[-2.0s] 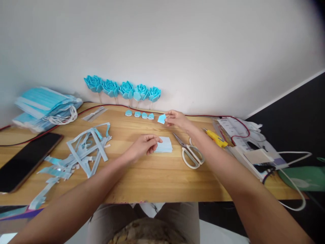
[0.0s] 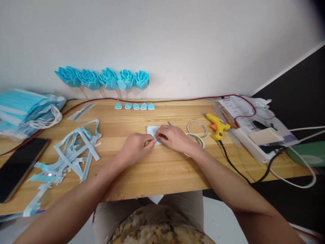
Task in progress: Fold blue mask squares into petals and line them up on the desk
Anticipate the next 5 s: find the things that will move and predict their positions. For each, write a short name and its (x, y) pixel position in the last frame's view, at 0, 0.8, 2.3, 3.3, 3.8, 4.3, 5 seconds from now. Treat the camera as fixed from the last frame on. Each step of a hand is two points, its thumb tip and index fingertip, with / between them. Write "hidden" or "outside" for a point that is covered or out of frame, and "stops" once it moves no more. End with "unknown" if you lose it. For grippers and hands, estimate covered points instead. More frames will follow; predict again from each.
light blue mask square: (154, 132) (149, 126) (150, 126) (149, 129) (150, 132) (151, 133) (157, 144)
thin white tape roll: (198, 129) (198, 129) (198, 129) (198, 129) (198, 129) (197, 129) (161, 134)
left hand: (155, 141)/(151, 149) (149, 129)/(153, 123) (150, 126)/(154, 123) (153, 133)/(153, 123) (151, 134)/(152, 124) (150, 133)/(152, 123) (152, 131)/(156, 128)
right hand: (160, 136)/(158, 138) (162, 129)/(155, 127) (160, 129)/(161, 129) (161, 128)/(161, 128) (197, 125)/(192, 123) (206, 137)/(201, 138) (172, 129)/(168, 127)

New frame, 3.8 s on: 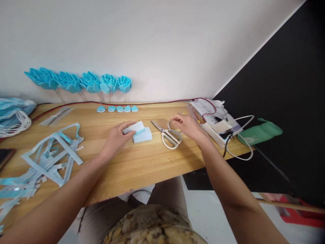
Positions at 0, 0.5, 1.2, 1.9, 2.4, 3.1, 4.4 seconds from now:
light blue mask square: (135, 129) (135, 129) (142, 135) stops
thin white tape roll: (175, 125) (175, 125) (144, 128) (144, 128) (144, 122) (140, 122) (134, 119)
white-handled scissors: (167, 134) (167, 134) (167, 134) (167, 134) (167, 134) (167, 134) (163, 150)
left hand: (136, 131)/(136, 123) (135, 131)/(136, 123) (137, 127)/(139, 125) (139, 131)/(140, 140) (136, 130)/(140, 133) (131, 124)/(135, 131) (129, 122)/(139, 128)
right hand: (174, 121)/(171, 121) (182, 131)/(179, 133) (153, 123)/(150, 123) (151, 122)/(149, 122) (155, 117)/(149, 122) (159, 119)/(155, 118) (170, 153)/(152, 148)

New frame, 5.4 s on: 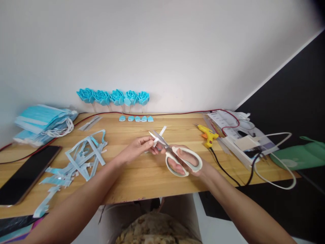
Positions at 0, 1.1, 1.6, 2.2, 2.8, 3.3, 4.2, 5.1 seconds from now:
light blue mask square: (157, 145) (157, 145) (157, 145) (157, 145) (157, 145) (157, 145) (153, 146) (148, 131)
thin white tape roll: (159, 136) (156, 137) (157, 138) (159, 135) (156, 131) (187, 134) (183, 133) (183, 133)
white-handled scissors: (175, 155) (175, 160) (176, 159) (183, 160) (206, 168) (230, 168) (186, 148) (186, 148)
left hand: (155, 142)/(160, 148) (151, 136)/(153, 147) (152, 139)/(154, 148) (153, 140)/(149, 150) (154, 138)/(153, 142) (192, 140)/(190, 139) (148, 134)/(150, 132) (141, 125)/(158, 137)
right hand: (179, 150)/(163, 155) (181, 161)/(163, 161) (181, 157)/(162, 158) (185, 152)/(168, 158) (214, 167)/(197, 160) (237, 164)/(218, 161) (167, 147)/(162, 145) (159, 132)/(157, 133)

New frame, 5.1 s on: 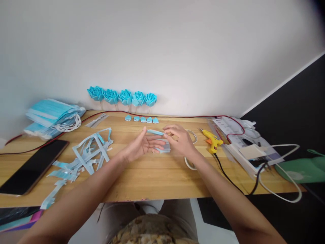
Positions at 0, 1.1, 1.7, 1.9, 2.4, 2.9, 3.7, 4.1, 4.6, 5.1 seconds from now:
light blue mask square: (156, 133) (154, 139) (154, 140) (154, 140) (155, 140) (154, 141) (157, 138) (157, 137) (159, 136) (160, 136)
left hand: (149, 126)/(164, 139) (155, 137)/(158, 133) (157, 141)/(155, 134) (156, 142)/(156, 135) (158, 143)/(159, 136) (159, 144)/(159, 137) (158, 141)/(157, 133) (156, 139)/(154, 130) (159, 140)/(157, 134) (157, 137)/(155, 143)
right hand: (165, 135)/(163, 135) (163, 143)/(161, 145) (161, 145)/(160, 145) (161, 145)/(160, 146) (162, 144)/(161, 144) (162, 144)/(161, 143) (164, 140)/(164, 144) (163, 141)/(164, 145) (164, 140)/(168, 145) (165, 139)/(169, 145)

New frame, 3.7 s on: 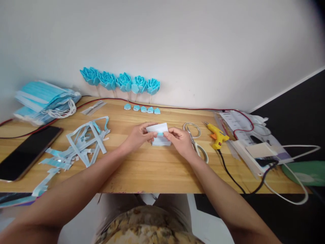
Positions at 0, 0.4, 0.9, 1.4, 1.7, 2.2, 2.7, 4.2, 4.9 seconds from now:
left hand: (159, 133)/(158, 124) (157, 131)/(155, 121) (159, 132)/(158, 126) (158, 129)/(155, 135) (159, 130)/(155, 136) (158, 131)/(155, 137) (157, 131)/(155, 138) (156, 127)/(157, 131) (157, 128)/(157, 132)
right hand: (165, 133)/(165, 136) (164, 134)/(165, 138) (165, 132)/(169, 138) (166, 131)/(170, 138) (167, 130)/(168, 138) (169, 130)/(171, 140) (169, 129)/(169, 139) (165, 125)/(161, 116) (160, 125)/(157, 117)

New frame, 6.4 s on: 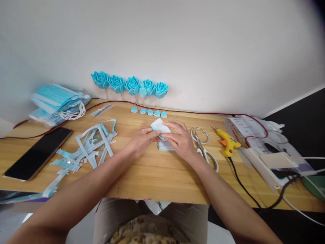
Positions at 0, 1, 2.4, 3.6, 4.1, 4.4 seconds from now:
light blue mask square: (160, 127) (161, 127) (164, 129) (166, 138) stops
left hand: (163, 132)/(164, 132) (164, 132)/(165, 133) (164, 132)/(161, 138) (165, 136)/(161, 142) (166, 136)/(163, 141) (163, 133)/(159, 140)
right hand: (165, 136)/(160, 137) (167, 135)/(164, 135) (166, 135)/(164, 126) (167, 133)/(167, 132) stops

